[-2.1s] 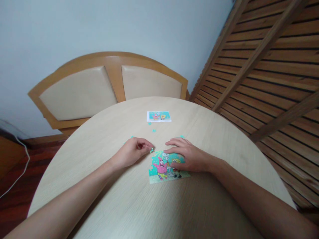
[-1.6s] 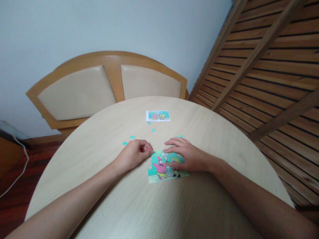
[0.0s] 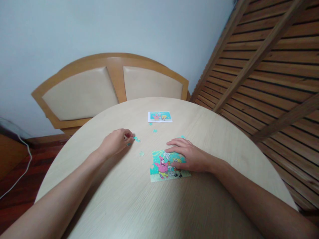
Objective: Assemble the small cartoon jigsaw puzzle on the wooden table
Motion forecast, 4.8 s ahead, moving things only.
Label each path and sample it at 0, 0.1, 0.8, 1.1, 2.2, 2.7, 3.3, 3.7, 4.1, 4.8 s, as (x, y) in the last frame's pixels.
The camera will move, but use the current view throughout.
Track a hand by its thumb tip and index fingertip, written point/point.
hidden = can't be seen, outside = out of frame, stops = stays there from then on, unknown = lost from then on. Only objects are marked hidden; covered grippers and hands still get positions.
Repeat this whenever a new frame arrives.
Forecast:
green and yellow puzzle piece: (136, 139) (137, 139) (141, 143) (141, 143) (150, 155) (152, 152) stops
left hand: (133, 138)/(131, 139) (137, 140)/(135, 140) (139, 143)/(139, 143) (139, 144)/(139, 144) (151, 150)/(152, 154) (153, 153)/(152, 152) (152, 156)/(151, 155) (152, 155)/(152, 154) (152, 154)/(152, 152) (142, 151)/(141, 152)
right hand: (171, 167)/(165, 153) (171, 167)/(165, 153) (171, 167)/(166, 153) (171, 167)/(165, 153) (170, 167)/(165, 153) (171, 167)/(165, 153) (170, 167)/(165, 153) (170, 166)/(165, 153) (170, 165)/(165, 152) (183, 139)/(176, 138)

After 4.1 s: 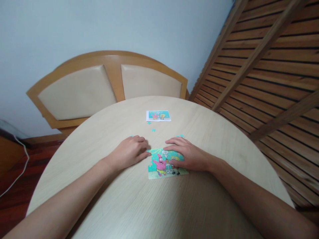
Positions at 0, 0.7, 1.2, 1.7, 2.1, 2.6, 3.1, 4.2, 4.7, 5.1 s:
turquoise puzzle piece: (154, 130) (154, 130) (154, 130) (154, 130) (154, 130) (154, 130) (154, 130) (154, 130) (152, 137) (153, 138)
left hand: (151, 153)/(150, 151) (140, 151)/(139, 151) (140, 147)/(140, 148) (133, 136)/(133, 137) (128, 136)/(129, 136) (125, 138)/(122, 139) (131, 141)/(129, 142) (153, 141)/(156, 128) (156, 139)/(153, 137) (155, 139)/(154, 137)
right hand: (168, 164)/(164, 151) (182, 138)/(175, 137) (181, 138)/(179, 134) (180, 140)/(176, 134) (180, 140)/(178, 138) (181, 139)/(179, 137) (182, 139)/(179, 137) (179, 139)/(175, 138) (179, 140)/(175, 138) (174, 144)/(171, 138)

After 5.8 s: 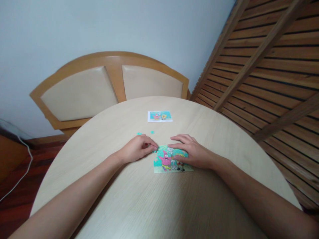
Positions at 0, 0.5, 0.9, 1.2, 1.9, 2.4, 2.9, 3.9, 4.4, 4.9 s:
turquoise puzzle piece: (140, 134) (140, 134) (140, 134) (140, 134) (141, 134) (141, 134) (142, 136) (155, 156) stops
left hand: (158, 149)/(159, 150) (160, 152)/(160, 154) (159, 151)/(159, 151) (156, 146)/(157, 146) (147, 139)/(148, 137) (139, 137)/(141, 135) (140, 136)/(141, 136) (157, 155)/(156, 157) (158, 155)/(158, 158) (159, 156)/(159, 158)

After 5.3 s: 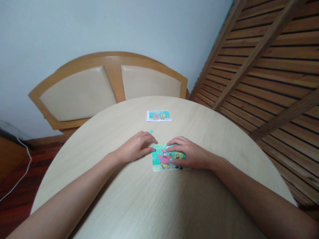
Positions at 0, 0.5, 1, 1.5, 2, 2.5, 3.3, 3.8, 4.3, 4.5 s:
partly assembled cartoon jigsaw puzzle: (171, 157) (171, 157) (171, 157) (171, 157) (171, 157) (171, 157) (172, 157) (169, 157) (166, 154) (162, 157)
left hand: (155, 149)/(157, 145) (156, 153)/(160, 146) (158, 156)/(160, 147) (158, 155)/(160, 147) (158, 156)/(159, 148) (157, 156)/(159, 148) (157, 156)/(159, 148) (154, 156)/(156, 148) (174, 181)/(177, 157) (172, 180)/(172, 164)
right hand: (171, 162)/(165, 153) (171, 162)/(166, 153) (171, 163)/(165, 153) (172, 162)/(166, 154) (172, 162)/(166, 154) (171, 162)/(167, 154) (176, 156)/(173, 152) (181, 143)/(178, 137) (183, 140)/(179, 138) (182, 139)/(178, 138)

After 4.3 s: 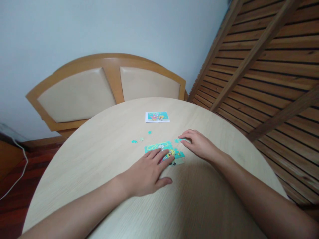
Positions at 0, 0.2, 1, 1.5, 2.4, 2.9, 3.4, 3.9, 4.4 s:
partly assembled cartoon jigsaw puzzle: (164, 155) (160, 158) (154, 159) (156, 161) (153, 162) (153, 161) (154, 162) (156, 163) (157, 164)
turquoise puzzle piece: (177, 141) (177, 141) (173, 142) (169, 152) stops
left hand: (172, 182)/(175, 158) (170, 181)/(170, 165) (169, 176)/(168, 162) (169, 181)/(171, 165) (165, 178)/(167, 164) (165, 177)/(166, 163) (165, 179)/(167, 164) (167, 182)/(170, 165) (168, 183)/(170, 165)
right hand: (181, 140)/(177, 139) (180, 140)/(176, 139) (173, 141)/(171, 141) (168, 148)/(167, 148) (171, 152)/(166, 154) (172, 151)/(168, 152) (171, 152)/(168, 153) (170, 152)/(168, 154) (168, 155)/(167, 154)

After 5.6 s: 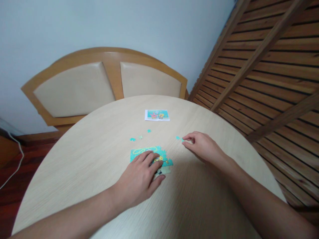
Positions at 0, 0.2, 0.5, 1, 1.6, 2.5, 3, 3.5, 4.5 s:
partly assembled cartoon jigsaw puzzle: (151, 162) (152, 163) (154, 167) (155, 167) (153, 167) (152, 170) (152, 167) (153, 169) (149, 165)
turquoise puzzle piece: (133, 139) (133, 139) (133, 139) (133, 139) (134, 140) (157, 155) hidden hidden hidden
turquoise puzzle piece: (183, 141) (183, 141) (182, 142) (173, 147) (175, 148) (171, 147) (168, 147) (166, 151) (164, 155)
left hand: (164, 176)/(165, 165) (165, 176)/(166, 168) (167, 182)/(169, 173) (167, 183)/(170, 171) (131, 140)/(132, 140) (155, 156)/(156, 156) (165, 181)/(170, 171) (164, 189)/(174, 178) (159, 180)/(167, 173)
right hand: (183, 141)/(183, 140) (182, 143)/(183, 141) (182, 144)/(184, 142) (174, 146)/(172, 146) (175, 144)/(174, 146) (161, 158)/(160, 151) (170, 147)/(164, 146) (168, 149)/(164, 150) (166, 155)/(164, 155)

